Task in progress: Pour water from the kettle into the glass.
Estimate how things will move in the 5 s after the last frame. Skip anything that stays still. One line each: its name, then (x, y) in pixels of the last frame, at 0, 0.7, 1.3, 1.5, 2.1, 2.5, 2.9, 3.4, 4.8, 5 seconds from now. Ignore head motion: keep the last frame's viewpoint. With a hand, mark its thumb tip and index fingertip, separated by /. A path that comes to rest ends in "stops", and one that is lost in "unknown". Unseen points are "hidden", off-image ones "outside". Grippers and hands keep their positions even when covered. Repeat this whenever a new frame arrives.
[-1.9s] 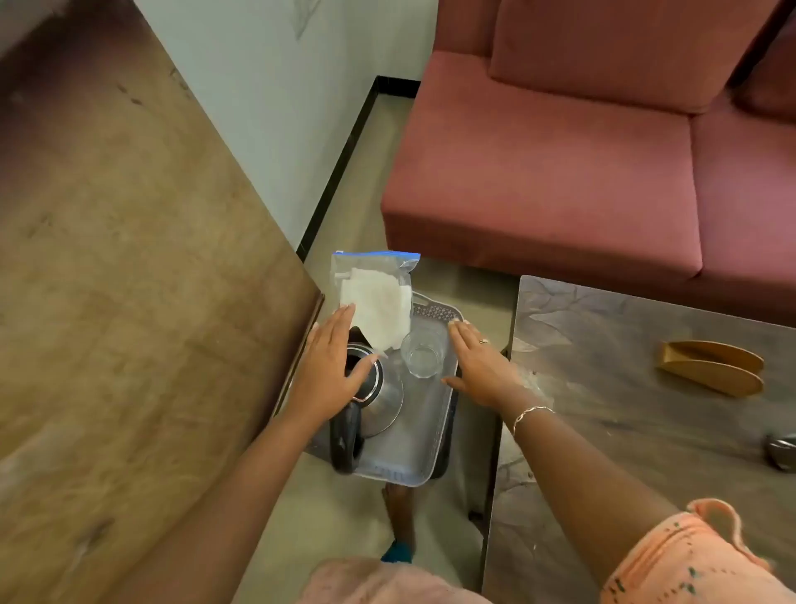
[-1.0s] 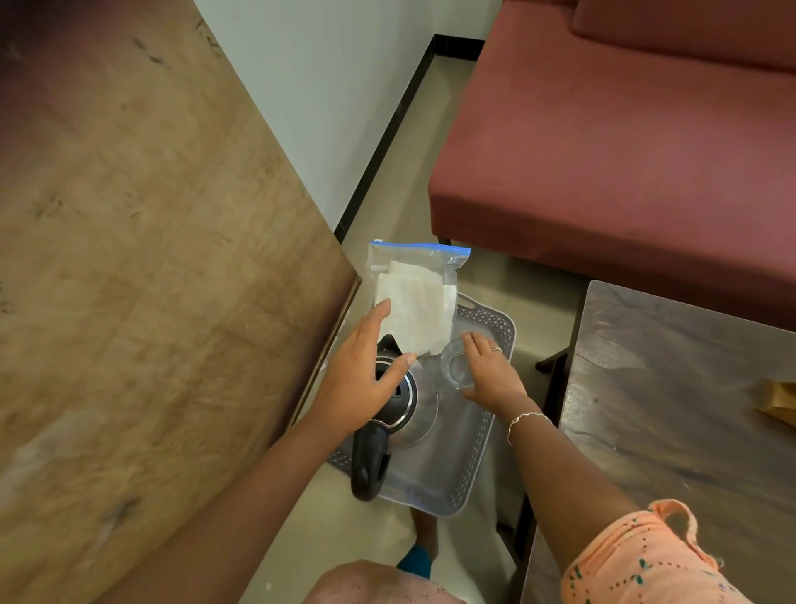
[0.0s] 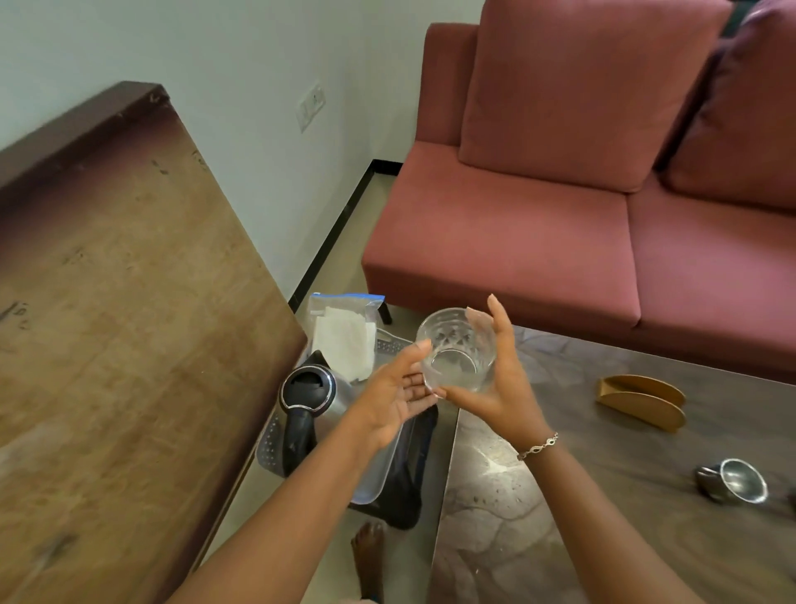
clear drinking glass: (456, 350) (524, 374) (527, 384) (536, 390) (574, 399) (640, 395) (672, 436) (678, 462) (661, 484) (663, 488)
steel kettle with black handle: (316, 405) (316, 405) (321, 411) (320, 413) (351, 367) (426, 336) (516, 333) (543, 364) (559, 359) (561, 363)
left hand: (437, 352)/(445, 363) (322, 426)/(259, 425) (314, 478)/(308, 462) (305, 475)/(305, 454) (321, 380)/(317, 356) (391, 307)/(386, 268) (555, 254)/(555, 208) (681, 252)/(681, 241) (742, 238)/(725, 235) (775, 241)/(725, 235)
right hand: (433, 388)/(482, 304) (486, 423)/(530, 342) (490, 429)/(534, 350) (500, 437)/(542, 357) (534, 448)/(587, 363) (586, 440)/(663, 362) (618, 480)/(710, 414) (631, 508)/(720, 444) (621, 529)/(697, 461) (623, 534)/(701, 466)

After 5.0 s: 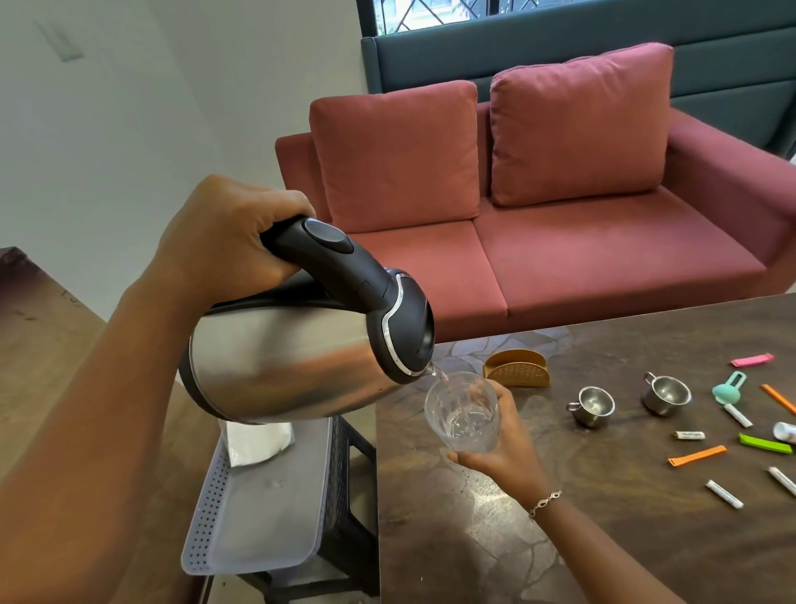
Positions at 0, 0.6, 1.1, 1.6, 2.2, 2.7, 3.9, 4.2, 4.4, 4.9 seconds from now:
clear drinking glass: (463, 412) (468, 419) (475, 424) (474, 429) (473, 431) (473, 434) (479, 440) stops
steel kettle with black handle: (308, 340) (315, 341) (325, 349) (324, 350) (322, 349) (319, 355) (329, 360) (329, 358) (329, 356) (329, 351)
left hand: (303, 232)/(304, 235) (315, 234)/(315, 236) (330, 243)/(323, 242) (331, 241)/(321, 240) (328, 238)/(319, 239) (328, 247)/(315, 244) (338, 249)/(327, 246) (342, 246)/(326, 246) (338, 244)/(325, 243) (333, 241)/(329, 234)
right hand: (443, 457)/(470, 384) (449, 464)/(474, 391) (456, 469)/(484, 395) (454, 474)/(481, 399) (454, 477)/(479, 402) (456, 481)/(479, 406) (459, 488)/(484, 413) stops

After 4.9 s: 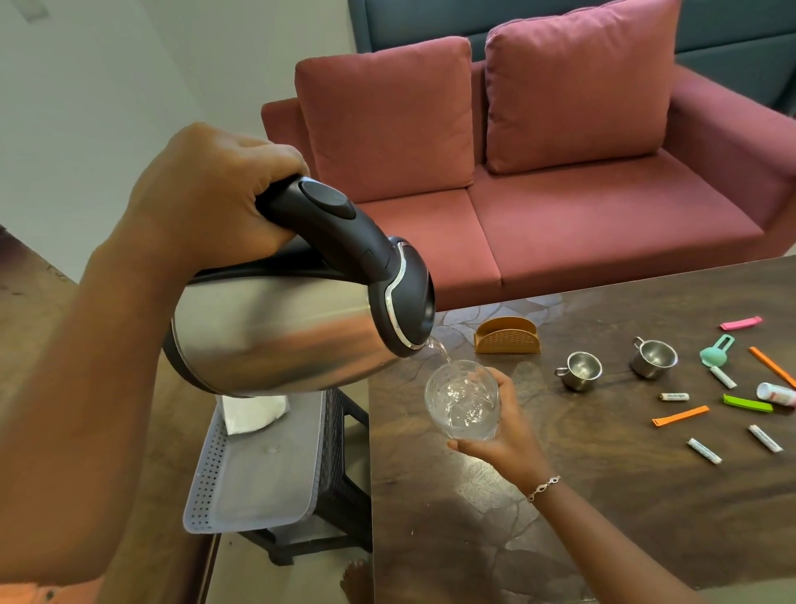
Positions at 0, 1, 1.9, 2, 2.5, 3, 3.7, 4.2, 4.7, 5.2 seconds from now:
clear drinking glass: (463, 400) (470, 400) (467, 408) (468, 408) (463, 404) (457, 399) (454, 387) (434, 386) (382, 383) (327, 373)
steel kettle with black handle: (300, 311) (306, 310) (301, 321) (302, 321) (298, 318) (298, 309) (308, 319) (267, 348) (210, 391) (198, 437)
left hand: (298, 196)/(294, 190) (306, 191)/(294, 195) (299, 218)/(287, 209) (301, 217)/(288, 209) (293, 213)/(284, 204) (292, 212)/(286, 202) (280, 217)/(279, 217) (215, 282)/(219, 267) (163, 360)/(149, 341) (167, 448)/(155, 436)
right hand: (445, 445)/(470, 373) (451, 445)/(477, 377) (449, 454)/(474, 384) (449, 454)/(475, 383) (442, 448)/(470, 378) (437, 444)/(465, 373) (432, 432)/(461, 357) (415, 434)/(439, 359) (356, 440)/(379, 356) (305, 430)/(326, 349)

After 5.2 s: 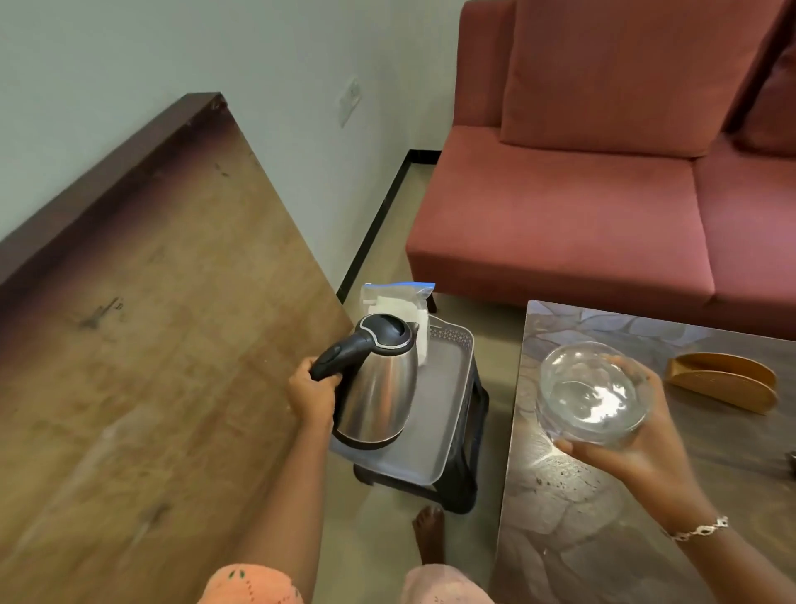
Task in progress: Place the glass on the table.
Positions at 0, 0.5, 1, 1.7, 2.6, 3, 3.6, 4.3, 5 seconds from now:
clear drinking glass: (592, 396) (569, 378) (577, 386) (592, 404) (637, 446) (669, 457) (690, 475) outside outside
steel kettle with black handle: (373, 381) (369, 389) (372, 394) (379, 395) (371, 400) stops
left hand: (338, 378)/(332, 364) (343, 407)/(329, 395) (349, 419)/(334, 414) (355, 435)/(341, 429) (579, 396)/(562, 407) (703, 474)/(686, 466) (735, 499)/(704, 485) outside outside
right hand: (549, 457)/(589, 361) (517, 436)/(552, 343) (525, 443)/(552, 346) (554, 475)/(574, 369) (663, 548)/(693, 432) (692, 555)/(743, 447) (729, 564)/(776, 432) outside outside

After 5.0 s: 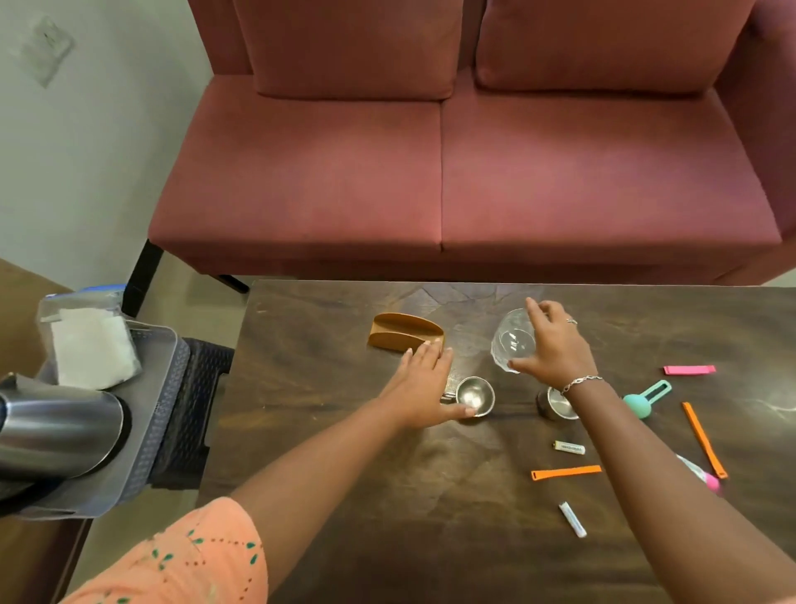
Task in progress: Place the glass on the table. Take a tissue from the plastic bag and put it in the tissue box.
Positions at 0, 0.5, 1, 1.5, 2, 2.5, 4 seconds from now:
clear zip bag of tissues with blue seal: (90, 340) (90, 340) (90, 340) (90, 340) (90, 340) (90, 340) outside
left hand: (474, 405)/(450, 341) (457, 393)/(437, 335) (448, 396)/(427, 340) (414, 409)/(391, 351) (298, 416)/(275, 363) (168, 390)/(146, 357) (54, 371)/(47, 347)
right hand: (508, 366)/(527, 303) (502, 352)/(522, 311) (502, 355)/(525, 310) (461, 385)/(478, 334) (320, 399)/(331, 346) (178, 361)/(191, 326) (13, 289)/(4, 291)

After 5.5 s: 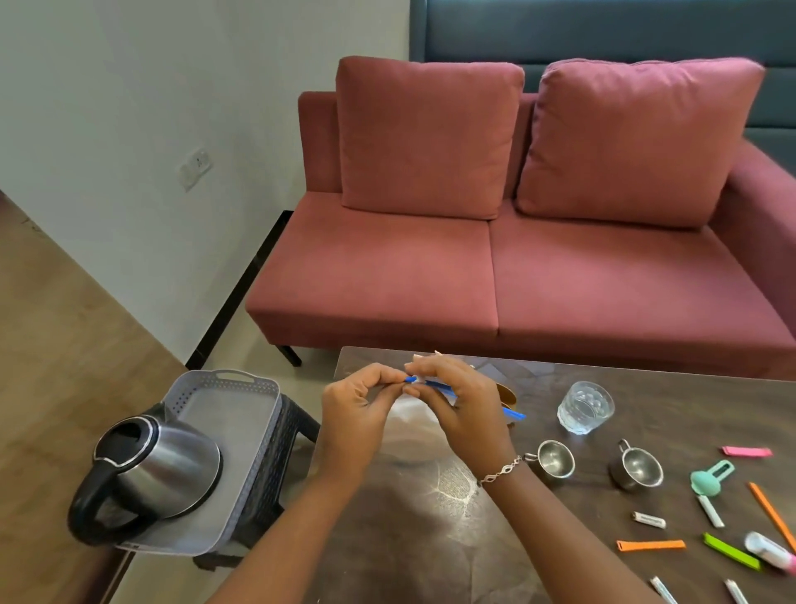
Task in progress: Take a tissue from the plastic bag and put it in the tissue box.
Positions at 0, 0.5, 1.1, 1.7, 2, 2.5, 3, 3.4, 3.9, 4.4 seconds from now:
clear zip bag of tissues with blue seal: (417, 411) (433, 406) (428, 410) (430, 396) (438, 413) (437, 416) (436, 421) (432, 427) (434, 420) (450, 409)
left hand: (405, 381)/(415, 376) (395, 367)/(401, 366) (402, 361)/(404, 359) (443, 399)/(444, 392) (434, 400)/(439, 398) (432, 404)/(435, 400) (433, 415)/(438, 411) (412, 426)/(410, 414) (404, 433)/(391, 406) (434, 401)/(436, 398)
right hand: (412, 384)/(410, 370) (483, 389)/(481, 387) (475, 394)/(474, 389) (448, 403)/(442, 394) (445, 406)/(437, 399) (441, 410)/(434, 403) (438, 409)/(437, 413) (452, 414)/(451, 422) (474, 404)/(472, 407) (467, 393)/(468, 400)

